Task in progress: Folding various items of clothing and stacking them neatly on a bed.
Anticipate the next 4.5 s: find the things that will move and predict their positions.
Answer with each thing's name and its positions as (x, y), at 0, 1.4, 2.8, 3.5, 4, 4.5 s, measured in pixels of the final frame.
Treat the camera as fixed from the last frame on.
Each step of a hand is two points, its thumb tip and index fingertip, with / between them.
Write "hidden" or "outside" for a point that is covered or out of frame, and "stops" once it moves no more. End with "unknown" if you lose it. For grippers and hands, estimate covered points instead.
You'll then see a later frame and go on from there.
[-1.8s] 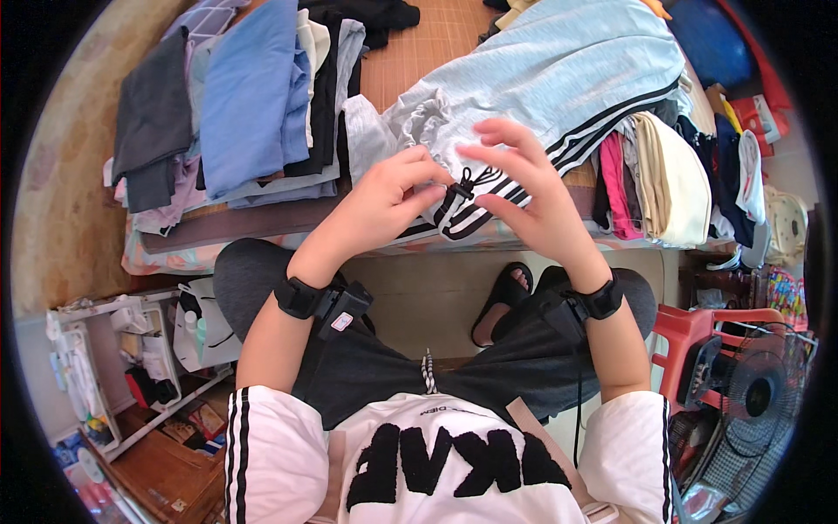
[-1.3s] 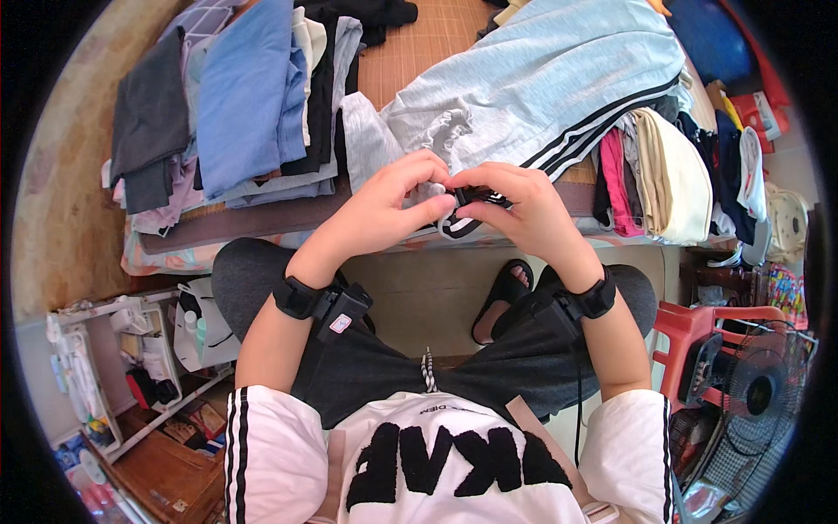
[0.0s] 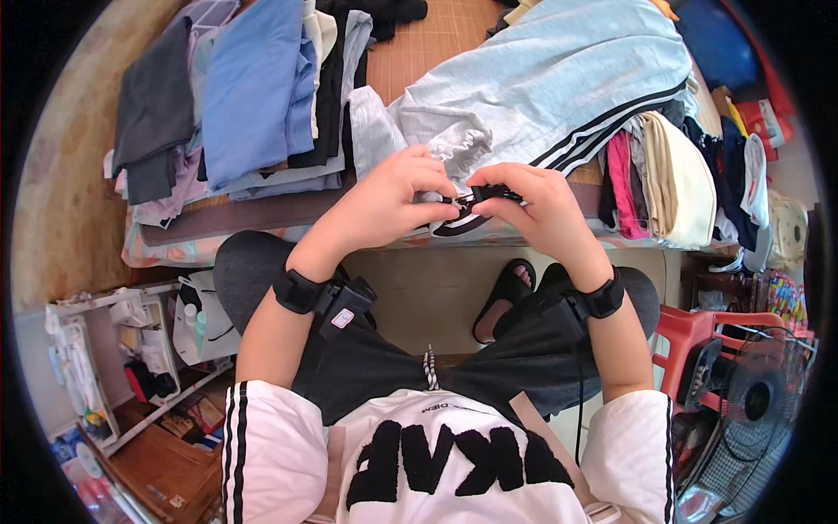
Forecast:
light grey sweatpants with black side stripes: (550, 89) (557, 94) (568, 86) (570, 89) (551, 110) (550, 110)
left hand: (448, 216)/(445, 206) (401, 187)/(417, 176) (363, 112)/(371, 83) (385, 131)/(398, 112) (312, 190)/(319, 172) (335, 204)/(335, 190)
right hand: (482, 210)/(480, 184) (448, 263)/(443, 246) (470, 214)/(484, 194) (415, 239)/(417, 196) (467, 271)/(471, 255) (484, 245)/(477, 222)

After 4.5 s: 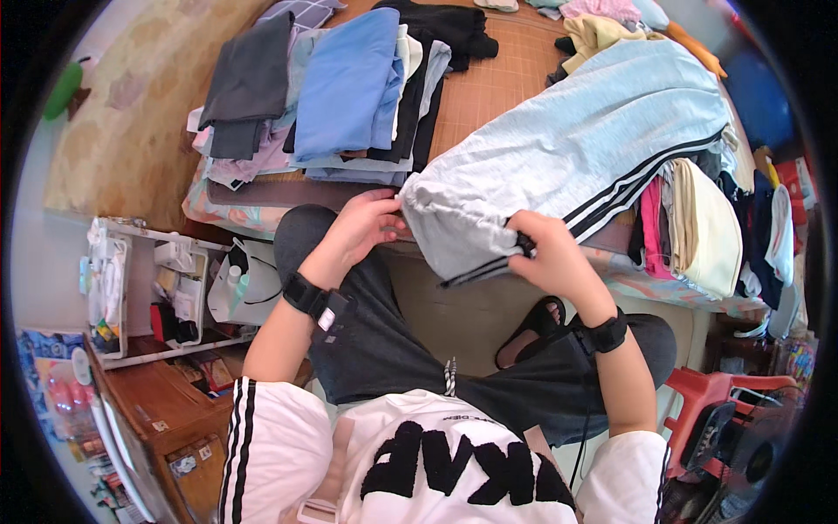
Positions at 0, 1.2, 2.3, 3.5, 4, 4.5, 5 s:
light grey sweatpants with black side stripes: (589, 147) (585, 147) (584, 143) (702, 193) (692, 228) (565, 152) (459, 205)
left hand: (396, 202)/(398, 192) (411, 212)/(402, 201) (372, 228)/(381, 227) (388, 198)/(387, 158) (464, 210)/(466, 132) (565, 104)/(533, 1) (470, 148)/(472, 48)
right hand: (519, 257)/(516, 235) (476, 286)/(467, 250) (736, 130)/(725, 141) unknown

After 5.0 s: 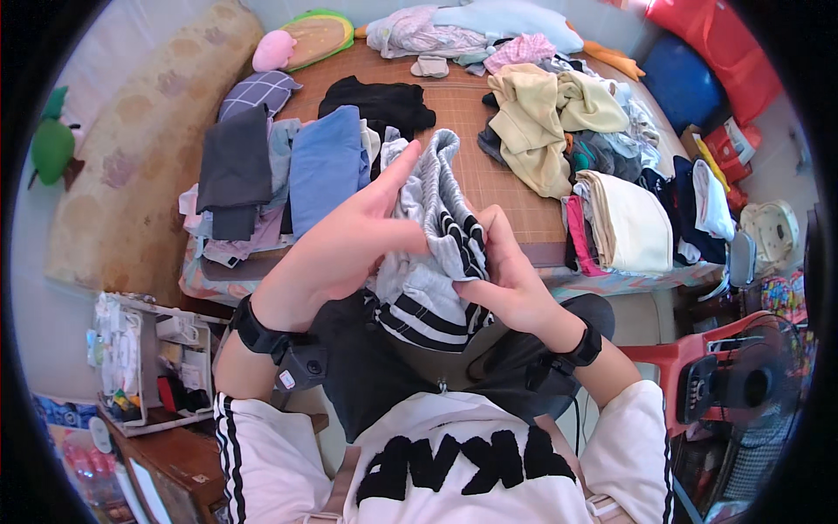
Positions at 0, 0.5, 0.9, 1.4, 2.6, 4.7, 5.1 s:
light grey sweatpants with black side stripes: (429, 262) (544, 255) (524, 245) (562, 148) (483, 219) (477, 276) (481, 282)
left hand: (433, 235)/(424, 159) (532, 117)/(551, 148) (454, 228)/(457, 146) (498, 10)/outside (423, 300)/(444, 291) (436, 369)/(461, 363) (441, 362)/(466, 350)
right hand: (457, 284)/(469, 239) (502, 283)/(568, 173) (626, 233)/(592, 187) (654, 52)/(633, 33) (508, 275)/(518, 280) (523, 359)/(541, 318) (506, 402)/(518, 335)

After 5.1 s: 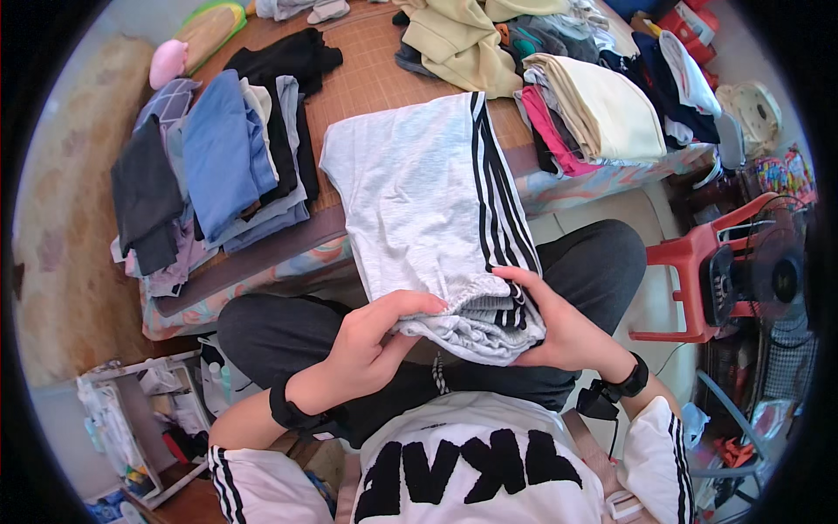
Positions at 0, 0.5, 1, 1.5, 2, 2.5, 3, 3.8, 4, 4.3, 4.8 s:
light grey sweatpants with black side stripes: (429, 216) (423, 215) (416, 180) (411, 171) (411, 171) (413, 175) (424, 179) (417, 176) stops
left hand: (410, 336)/(436, 312) (412, 300)/(427, 270) (362, 145)/(355, 145) (377, 145)/(347, 121) (387, 199)/(351, 164) (373, 235)/(340, 228) (319, 210)/(323, 212) (253, 222)/(272, 224) (261, 220)/(286, 224) (241, 131)/(332, 173) (376, 240)/(472, 459)
right hand: (511, 362)/(502, 271) (522, 312)/(515, 273) (453, 118)/(459, 123) (443, 153)/(445, 105) (431, 180)/(434, 126) (441, 158)/(448, 121) (456, 166)/(491, 142) (442, 149)/(446, 149) (448, 147)/(443, 154) (449, 160)/(470, 161) (447, 163)/(473, 164)

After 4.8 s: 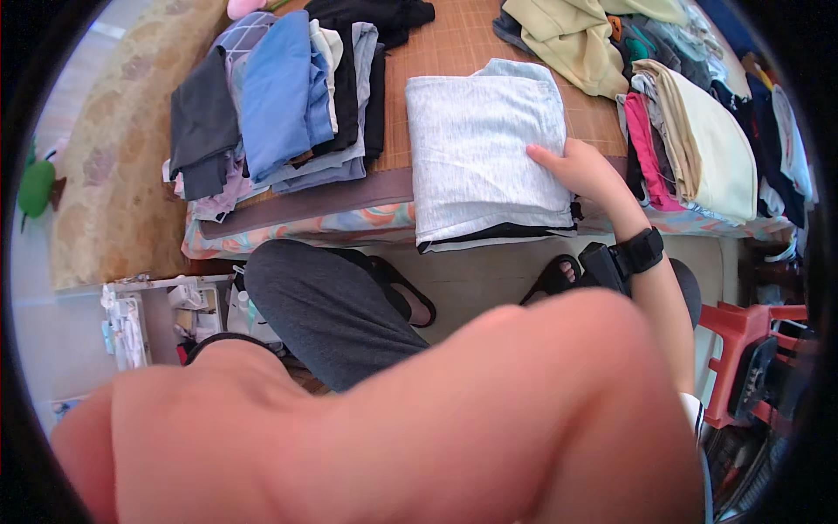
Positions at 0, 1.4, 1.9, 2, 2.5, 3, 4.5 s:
stack of folded clothes with blue top garment: (299, 98) (299, 98) (299, 98) (299, 98) (299, 98) (299, 98) (278, 89)
left hand: (173, 523)/outside outside outside outside (198, 146)/(214, 137) (240, 150)/(269, 157) (250, 187)/(263, 189)
right hand: (531, 152)/(559, 159) (530, 154)/(549, 157) (539, 155)/(573, 163) (542, 153)/(576, 155) (402, 96)/(404, 108) (361, 65)/(388, 117) (295, 72)/(297, 91)

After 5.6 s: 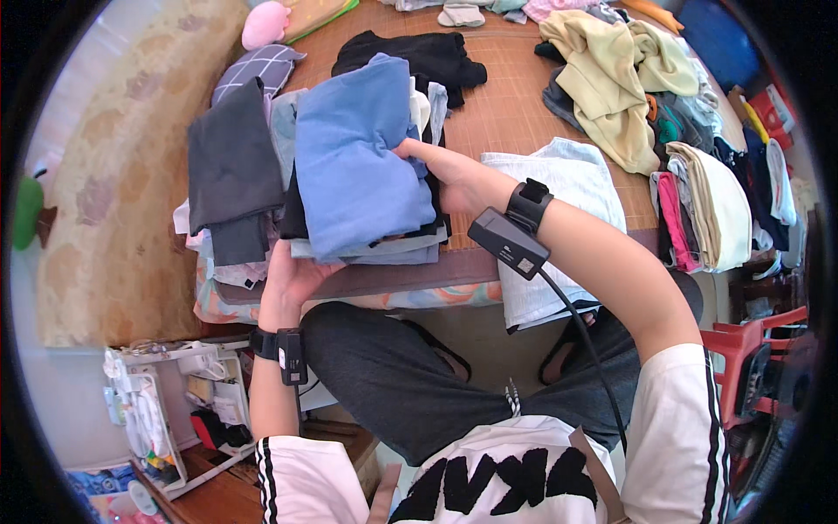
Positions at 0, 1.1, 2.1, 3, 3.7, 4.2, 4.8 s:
light grey sweatpants with black side stripes: (563, 210) (563, 210) (504, 263) (414, 291) (432, 211) (451, 204) (436, 188)
stack of folded clothes with blue top garment: (364, 160) (575, 224) (580, 222) (512, 166) (351, 177) (360, 191) (339, 180)
left hand: (296, 218)/(323, 212) (513, 260)/(536, 231) (534, 218)/(467, 216) (451, 124)/(458, 129) (288, 197)/(308, 205) (312, 212)/(318, 219) (252, 182)/(274, 180)
right hand: (390, 152)/(387, 163) (626, 212)/(602, 212) (642, 201)/(611, 208) (601, 156)/(563, 158) (433, 177)/(447, 189) (447, 231)/(461, 212) (428, 250)/(451, 192)

